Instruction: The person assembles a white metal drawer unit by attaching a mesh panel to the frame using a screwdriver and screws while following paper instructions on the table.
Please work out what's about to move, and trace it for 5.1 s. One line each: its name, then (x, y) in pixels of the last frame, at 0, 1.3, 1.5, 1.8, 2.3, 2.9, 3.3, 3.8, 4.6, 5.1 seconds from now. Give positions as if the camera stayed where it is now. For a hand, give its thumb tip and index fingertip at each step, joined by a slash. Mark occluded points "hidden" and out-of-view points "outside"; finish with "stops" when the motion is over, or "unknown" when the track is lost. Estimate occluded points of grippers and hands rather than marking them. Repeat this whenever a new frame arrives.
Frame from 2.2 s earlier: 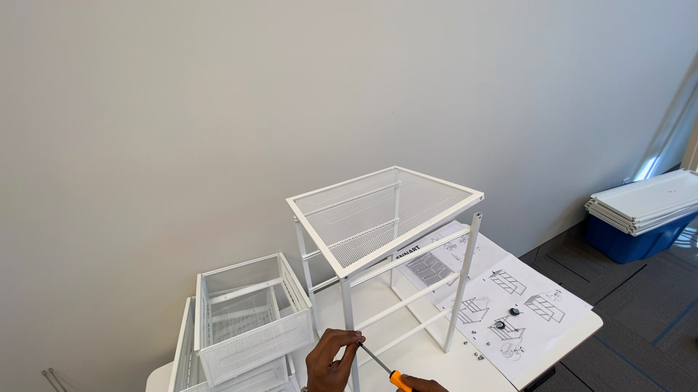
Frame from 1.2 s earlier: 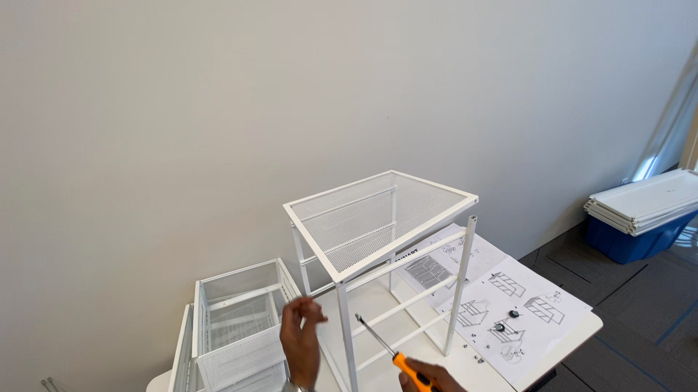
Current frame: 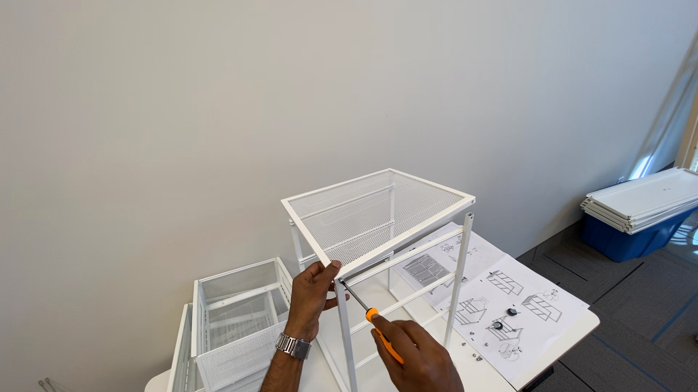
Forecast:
left hand: (339, 264)/(332, 283) (327, 253)/(331, 275) (332, 255)/(326, 282) stops
right hand: (377, 334)/(376, 319) (388, 334)/(375, 315) (381, 335)/(375, 315) (386, 350)/(384, 322) (388, 325)/(393, 323) (385, 337)/(384, 331) (384, 333)/(381, 320) (379, 334)/(383, 314) (382, 327)/(379, 321) (376, 335)/(374, 319)

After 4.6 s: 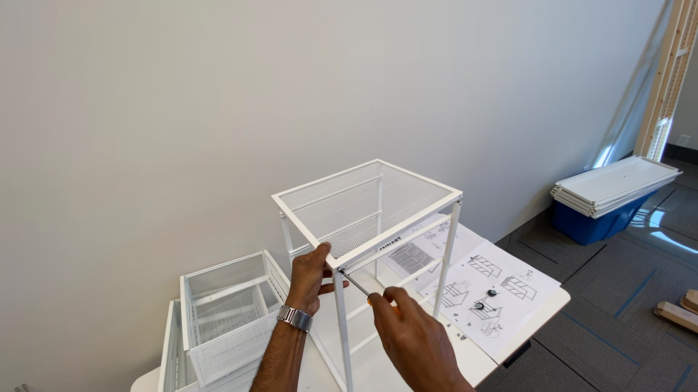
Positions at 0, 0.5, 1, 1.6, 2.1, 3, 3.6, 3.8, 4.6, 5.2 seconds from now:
right hand: (379, 306)/(376, 300) (373, 314)/(371, 299) (370, 302)/(373, 293) (373, 306)/(374, 300) (384, 304)/(377, 296) (376, 314)/(380, 296) (383, 318)/(379, 297) (377, 311)/(379, 296) (377, 321)/(376, 301) (377, 319)/(375, 303)

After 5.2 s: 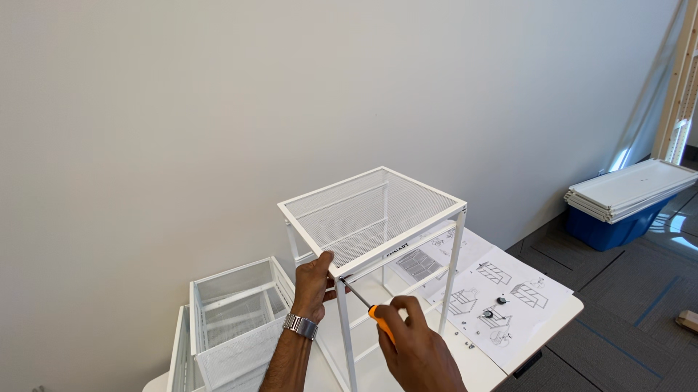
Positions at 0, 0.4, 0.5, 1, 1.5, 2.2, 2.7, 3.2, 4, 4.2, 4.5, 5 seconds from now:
orange-handled screwdriver: (373, 310) (375, 312) (373, 311) (389, 312) (383, 319) (377, 312) (374, 314) (378, 312) (429, 294) (482, 234) (483, 188) (465, 212)
white mesh top panel: (371, 217) (371, 217) (370, 216) (375, 215) (377, 214) (371, 218) (372, 216) (370, 216) (373, 214) (373, 216) (379, 210) (383, 206)
white metal drawer unit frame: (375, 285) (375, 284) (375, 283) (383, 282) (386, 282) (377, 285) (376, 284) (373, 284) (376, 282) (381, 284) (401, 268) (413, 270)
left hand: (334, 252)/(332, 271) (333, 252)/(331, 271) (333, 252)/(330, 272) (333, 253)/(325, 273) (336, 253)/(328, 271) (335, 254)/(323, 274) (338, 255)/(326, 275) (339, 256)/(331, 277) (342, 254)/(329, 276) (338, 253)/(325, 274) (324, 249)/(332, 254) (337, 248)/(323, 230)
right hand: (380, 328)/(377, 312) (376, 318)/(380, 310) (375, 331)/(379, 310) (402, 304)/(394, 307) (389, 336)/(385, 313) (386, 310)/(379, 297) (378, 319)/(381, 315) (385, 320)/(381, 315) (424, 299)/(429, 294) (471, 238)/(474, 241) (475, 193)/(471, 191) (460, 222)/(454, 204)

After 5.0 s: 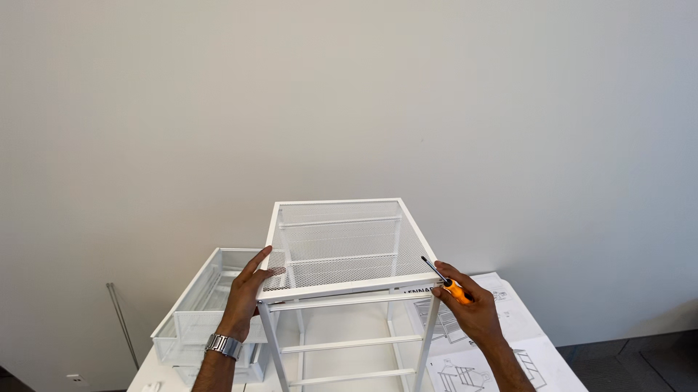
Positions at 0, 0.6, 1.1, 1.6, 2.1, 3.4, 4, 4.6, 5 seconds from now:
orange-handled screwdriver: (447, 283) (442, 290) (443, 290) (509, 306) outside outside outside outside outside
white mesh top panel: (344, 244) (341, 247) (342, 250) (345, 251) (364, 247) (361, 245) stops
white metal drawer unit frame: (346, 324) (336, 325) (338, 327) (353, 326) (379, 310) (371, 302) stops
small metal screw: hidden hidden hidden hidden outside outside outside outside (460, 373)
left hand: (270, 272)/(274, 248) (268, 268)/(271, 249) (311, 289)/(323, 276) (385, 295)/(395, 282) (391, 286)/(400, 283) stops
right hand: (435, 292)/(438, 269) (432, 298)/(437, 276) (432, 299)/(440, 276) (489, 310)/(493, 294) outside outside outside outside outside

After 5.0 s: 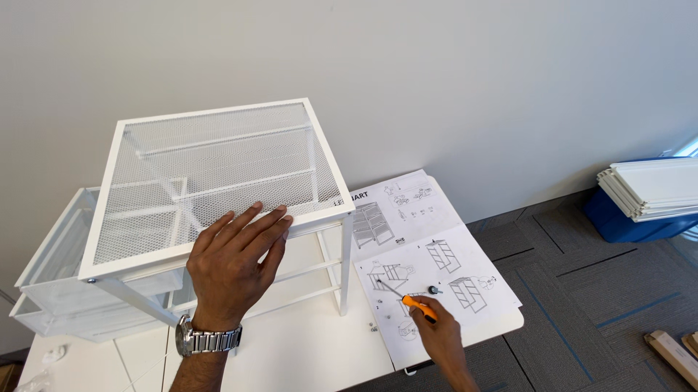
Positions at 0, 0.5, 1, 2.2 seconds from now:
orange-handled screwdriver: (408, 301) (413, 269) (404, 253) (431, 342)
white metal drawer unit frame: (241, 259) (235, 270) (234, 273) (238, 264)
small metal screw: (378, 281) (365, 230) (359, 213) hidden
left hand: (278, 226)/(288, 221) (285, 223)/(285, 221) (293, 223)/(297, 216) (283, 225)/(287, 204)
right hand: (413, 310)/(411, 302) (424, 285)/(420, 270) (415, 268)/(411, 253) (432, 350)/(432, 345)

